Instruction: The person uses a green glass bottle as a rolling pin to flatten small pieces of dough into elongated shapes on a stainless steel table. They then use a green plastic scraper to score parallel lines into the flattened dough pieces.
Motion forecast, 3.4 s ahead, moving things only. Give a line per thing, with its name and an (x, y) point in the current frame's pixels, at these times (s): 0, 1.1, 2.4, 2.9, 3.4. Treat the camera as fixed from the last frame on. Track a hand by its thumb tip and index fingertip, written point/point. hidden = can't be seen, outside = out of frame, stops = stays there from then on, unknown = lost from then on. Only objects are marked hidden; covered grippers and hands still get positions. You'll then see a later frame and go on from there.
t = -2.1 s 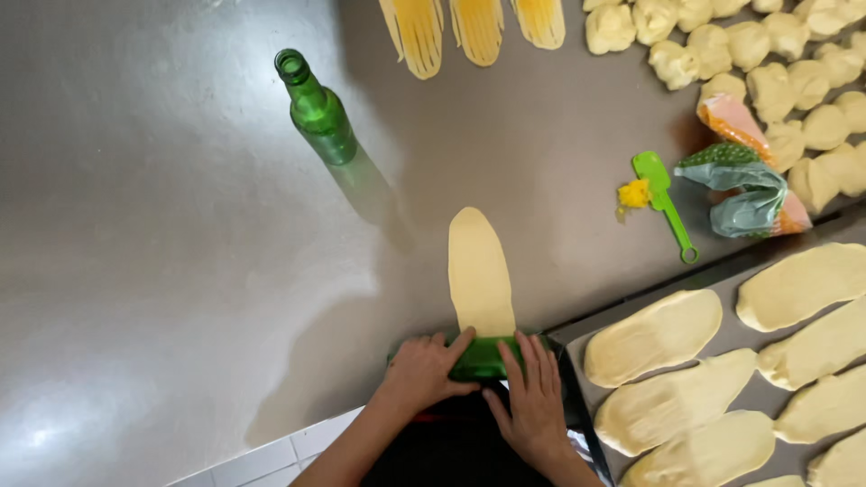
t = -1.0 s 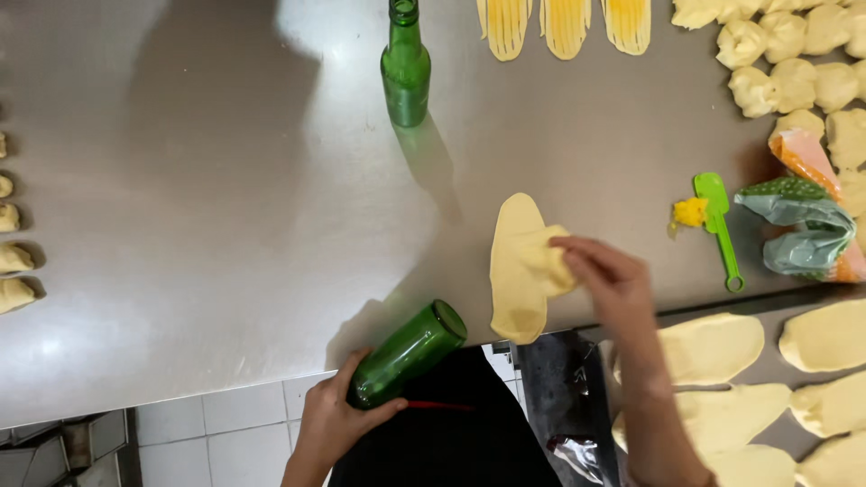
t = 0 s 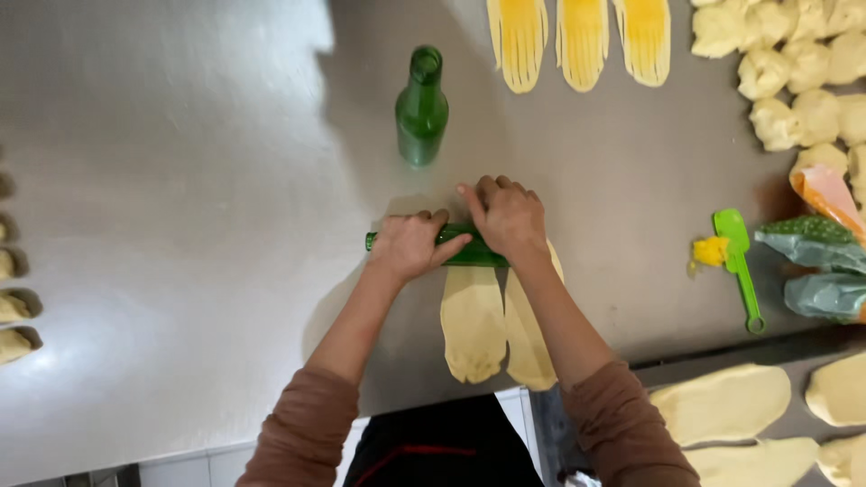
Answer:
green glass bottle: (453, 246) (464, 383) (441, 379) (384, 377) (358, 368)
piece of pale dough: (472, 318) (471, 298) stops
piece of pale dough: (775, 123) (759, 105) (755, 113) (594, 277) (424, 363)
left hand: (469, 246)/(442, 232) (474, 433)/(437, 382) (452, 435)/(414, 379) (393, 440)/(366, 388) (356, 440)/(326, 365)
right hand: (467, 197)/(485, 205) (759, 128)/(746, 95) (745, 129)/(743, 107) (631, 299)/(638, 234) (449, 370)/(451, 357)

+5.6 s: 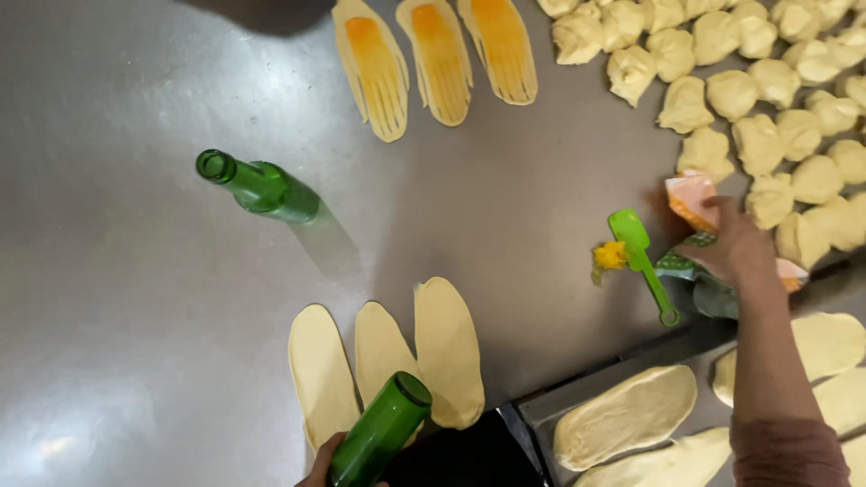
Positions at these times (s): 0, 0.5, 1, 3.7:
green glass bottle: (379, 433) (372, 427) (320, 463) (321, 467)
piece of pale dough: (801, 239) (792, 235) (649, 350) (264, 400)
orange and pink piping bag: (710, 214) (662, 238) (662, 238) hidden
green dotted piping bag: (701, 271) (675, 281) stops
left hand: outside/(348, 442) (384, 485)/(338, 435) outside/(285, 470) outside/(291, 473)
right hand: (677, 258)/(711, 217) (780, 255)/(796, 219) (645, 433)/(670, 326) (574, 275)/(578, 207)

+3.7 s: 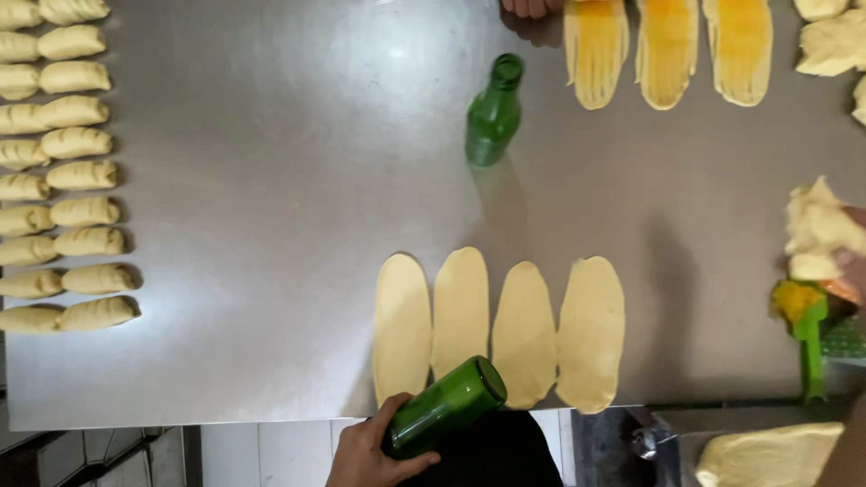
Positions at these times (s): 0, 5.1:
green glass bottle: (442, 409) (788, 188)
left hand: (438, 466)/(412, 404) (779, 251)/(785, 190)
right hand: (813, 294)/(819, 227) outside

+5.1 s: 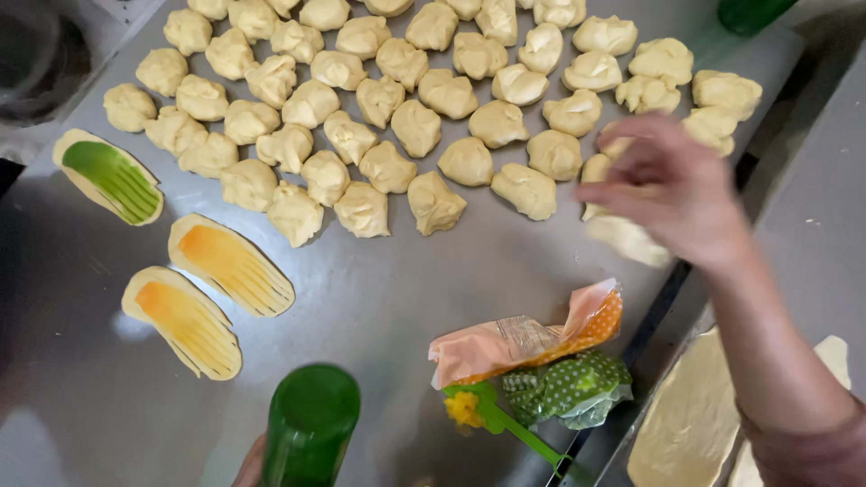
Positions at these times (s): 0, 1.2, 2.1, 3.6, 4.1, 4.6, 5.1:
green glass bottle: (310, 426) outside outside hidden hidden outside outside
lump of pale dough: (626, 233) outside stops
lump of pale dough: hidden (546, 445) outside stops
lump of pale dough: hidden hidden hidden (560, 170) (546, 183) (378, 332) outside
left hand: outside/(310, 429) outside outside unknown
right hand: (581, 208)/(606, 152) (561, 435)/(534, 460) outside (656, 208)/(637, 193) (548, 205)/(535, 175) unknown

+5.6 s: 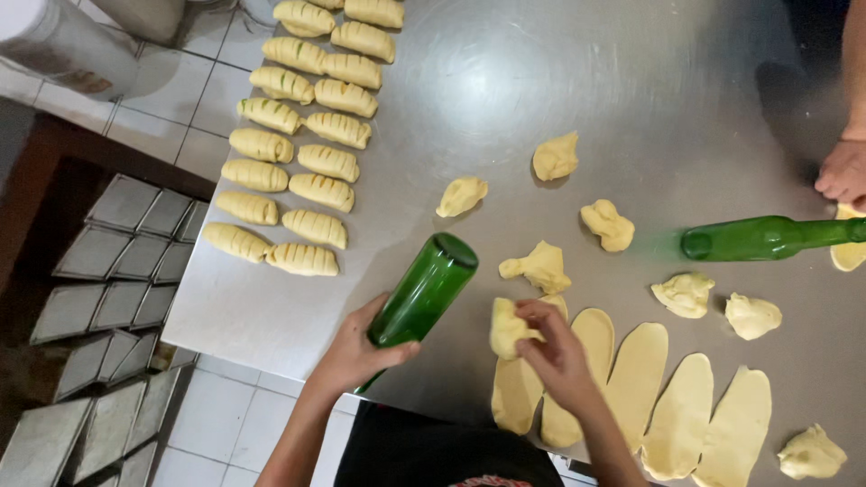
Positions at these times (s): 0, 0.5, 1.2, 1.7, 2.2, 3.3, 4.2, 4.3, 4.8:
green glass bottle: (419, 298) (390, 376) (414, 378) (493, 370) (482, 288) (246, 360) (269, 300) (263, 296) (292, 304)
piece of pale dough: (510, 329) (476, 337) (486, 366) (481, 358) (476, 352) hidden hidden hidden (467, 342)
scored dough roll: (303, 258) (303, 258) (303, 258) (303, 258) (303, 258) (306, 238) (393, 194) stops
scored dough roll: (315, 227) (315, 227) (315, 227) (315, 227) (315, 227) (309, 212) (404, 169) stops
scored dough roll: (237, 242) (237, 242) (237, 242) (237, 242) (237, 242) (237, 242) (238, 235) (240, 227) (393, 126)
scored dough roll: (248, 207) (248, 207) (248, 207) (248, 207) (248, 207) (248, 207) (246, 198) (247, 200) (392, 100)
left hand: (424, 351)/(410, 291) (392, 441)/(386, 401) (393, 451)/(401, 395) (468, 423)/(467, 349) (493, 294)/(471, 265) (210, 418)/(217, 344) (229, 355)/(247, 281) (227, 352)/(240, 279) (252, 355)/(271, 285)
right hand: (523, 347)/(518, 327) (469, 361)/(471, 334) (468, 367)/(476, 340) (454, 410)/(468, 396) (517, 261)/(529, 272) (307, 260)/(305, 235) (226, 249)/(222, 212) (226, 239)/(217, 214) (371, 138)/(360, 112)

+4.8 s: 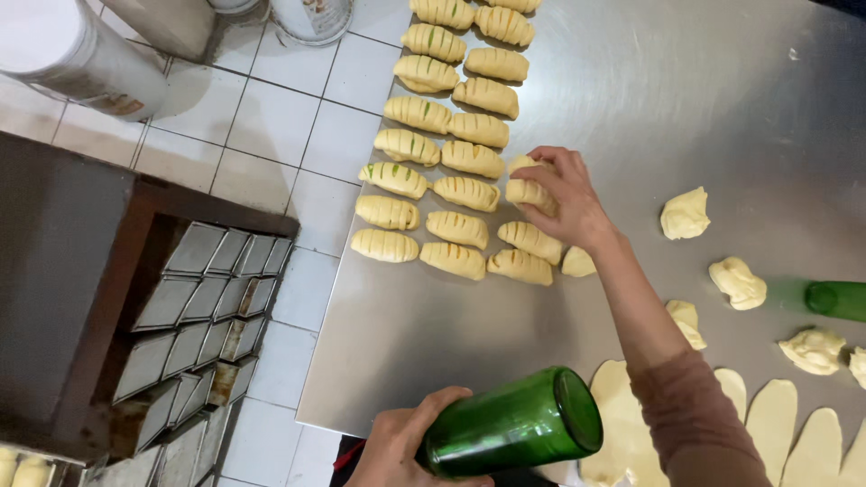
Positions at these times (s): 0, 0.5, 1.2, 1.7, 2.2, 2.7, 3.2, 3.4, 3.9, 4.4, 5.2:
green glass bottle: (509, 425) (534, 408) (583, 461) (546, 416) (543, 394) (531, 475) (419, 441) (412, 445) (455, 451) (502, 405) (494, 464)
piece of pale dough: (685, 323) (674, 317) (607, 461) (562, 425) (566, 373) (566, 380) stops
piece of pale dough: (579, 261) (579, 261) (579, 261) (579, 261) (579, 261) (578, 248) (499, 430) (506, 442) (506, 442) (521, 403) (523, 379)
left hand: outside/(472, 399) (535, 482)/(506, 394) outside/(546, 435) (554, 448)/(566, 408) (569, 425)/(549, 379) outside/(501, 466) outside/(389, 436) outside/(383, 435) outside/(429, 429) (499, 441)/(516, 400) outside/(471, 443)
right hand: (522, 215)/(513, 190) (668, 321)/(700, 293) (565, 479)/(590, 449) (564, 434)/(582, 408) (580, 398)/(592, 387) (568, 281)/(580, 243) (508, 464)/(527, 430) (508, 477)/(521, 447) (492, 461)/(514, 422) (515, 430)/(533, 404) (589, 437)/(589, 415)

